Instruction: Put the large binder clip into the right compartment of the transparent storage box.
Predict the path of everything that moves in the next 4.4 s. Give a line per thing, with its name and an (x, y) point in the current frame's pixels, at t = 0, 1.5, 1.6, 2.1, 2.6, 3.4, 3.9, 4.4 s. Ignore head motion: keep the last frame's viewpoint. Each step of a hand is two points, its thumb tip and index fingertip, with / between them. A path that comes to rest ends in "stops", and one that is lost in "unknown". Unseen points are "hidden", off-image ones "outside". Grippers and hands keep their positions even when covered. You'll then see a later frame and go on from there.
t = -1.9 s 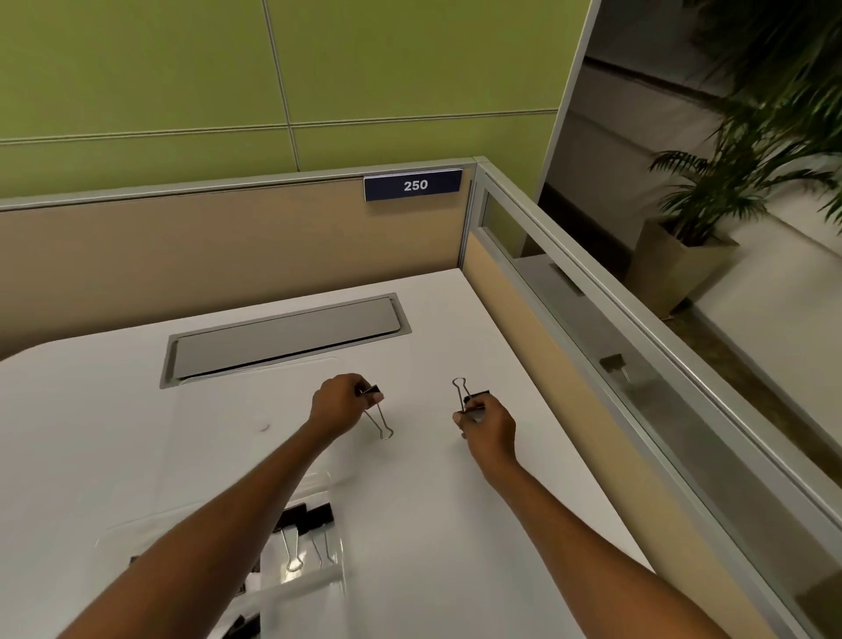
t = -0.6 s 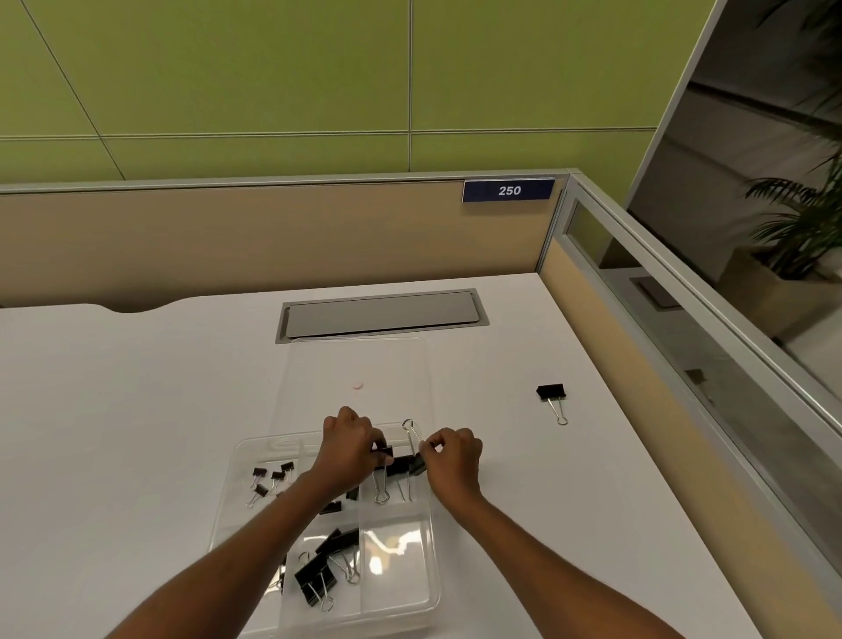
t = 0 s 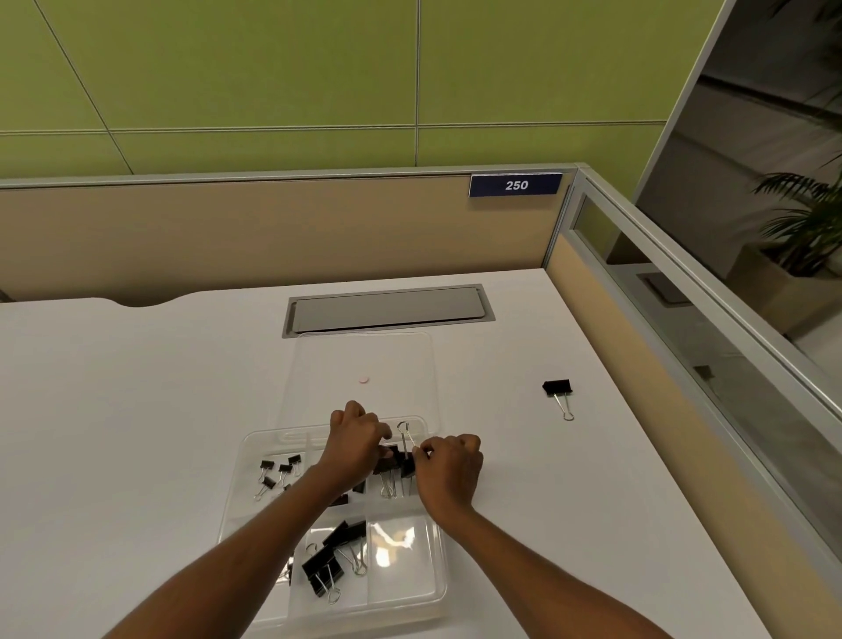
large black binder clip: (412, 461) (406, 491) stops
large black binder clip: (558, 389) (558, 389) (558, 389) (553, 389) (548, 392) (535, 391) (465, 400) (411, 434)
left hand: (388, 447)/(388, 429) (490, 386)/(480, 361) (502, 381)/(491, 358) (540, 366)/(529, 344) (541, 369)/(539, 342) (507, 368)/(497, 342) (438, 380)/(428, 355) (388, 399)/(377, 373)
right hand: (421, 445)/(424, 447) (508, 405)/(515, 391) (520, 401)/(527, 387) (560, 384)/(569, 373) (544, 382)/(570, 378) (523, 383)/(537, 380) (453, 400)/(458, 392) (395, 434)/(405, 423)

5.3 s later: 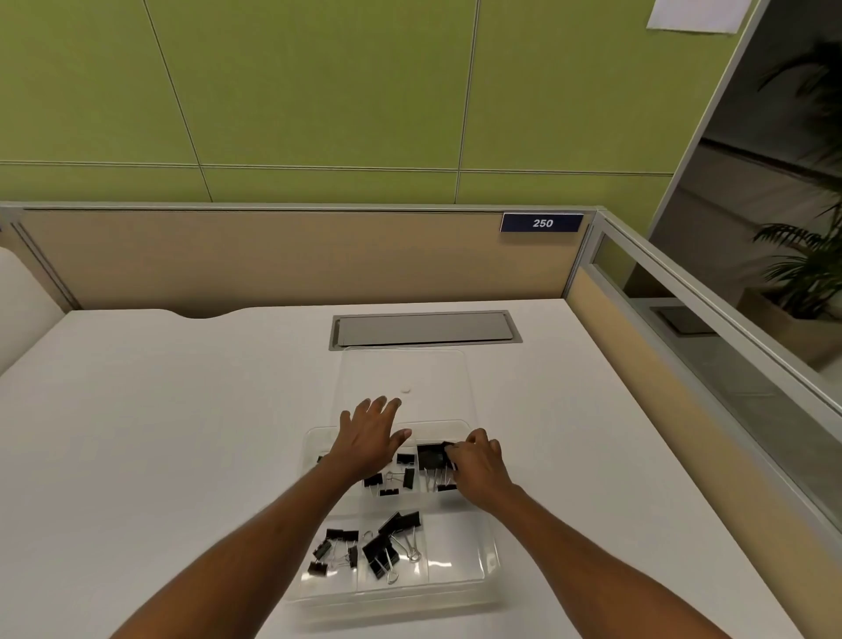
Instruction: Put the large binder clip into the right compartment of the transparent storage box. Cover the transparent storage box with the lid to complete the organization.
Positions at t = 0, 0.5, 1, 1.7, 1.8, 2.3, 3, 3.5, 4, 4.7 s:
transparent plastic lid with orange dot: (405, 390) (405, 390) (405, 390) (405, 390) (405, 390) (406, 389) (405, 374) (398, 359) (389, 371) (387, 456)
left hand: (407, 428)/(396, 400) (379, 436)/(369, 406) (381, 414)/(363, 384) (387, 379)/(372, 356) (388, 376)/(370, 356) (375, 376)/(338, 363) (366, 361)/(330, 363) (304, 324)/(336, 347) (304, 358)/(299, 355) (317, 450)/(292, 460)
right hand: (465, 465)/(449, 460) (469, 473)/(462, 465) (439, 429)/(454, 399) (433, 383)/(451, 368) (433, 382)/(454, 368) (430, 388)/(468, 371) (440, 366)/(476, 367) (477, 328)/(474, 351) (483, 358)/(470, 355) (452, 449)/(467, 433)

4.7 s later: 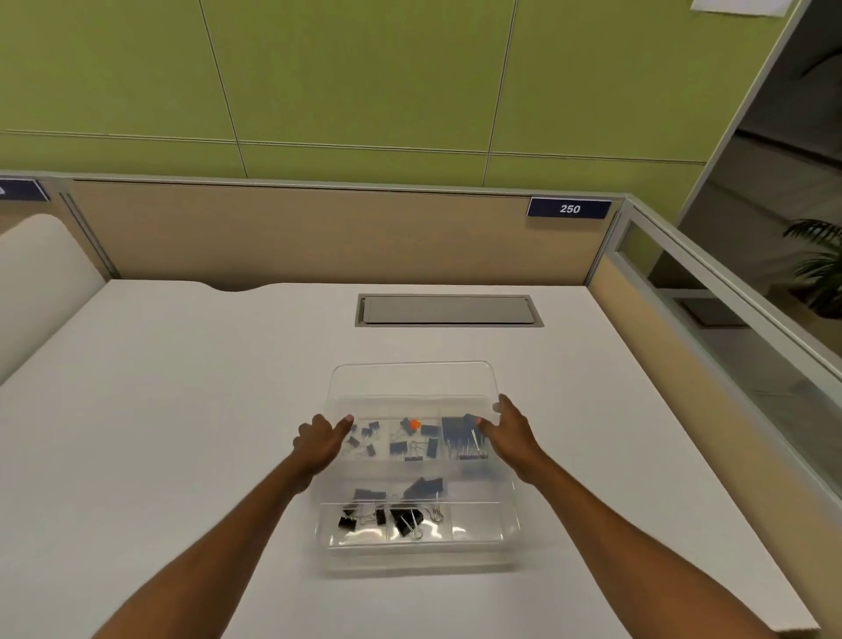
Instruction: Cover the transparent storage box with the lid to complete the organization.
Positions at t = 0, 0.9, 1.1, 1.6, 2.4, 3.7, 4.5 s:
transparent plastic lid with orange dot: (414, 426) (417, 456) (419, 463) (419, 462) (418, 458) stops
left hand: (350, 416)/(324, 425) (334, 455)/(330, 466) (335, 461)/(328, 470) (381, 428)/(355, 399) (375, 417)/(354, 390) (389, 474)/(350, 440) (386, 473)/(349, 440)
right hand: (478, 421)/(492, 407) (483, 456)/(499, 430) (482, 460)/(503, 434) (457, 436)/(477, 409) (447, 423)/(470, 394) (463, 478)/(482, 442) (471, 473)/(486, 445)

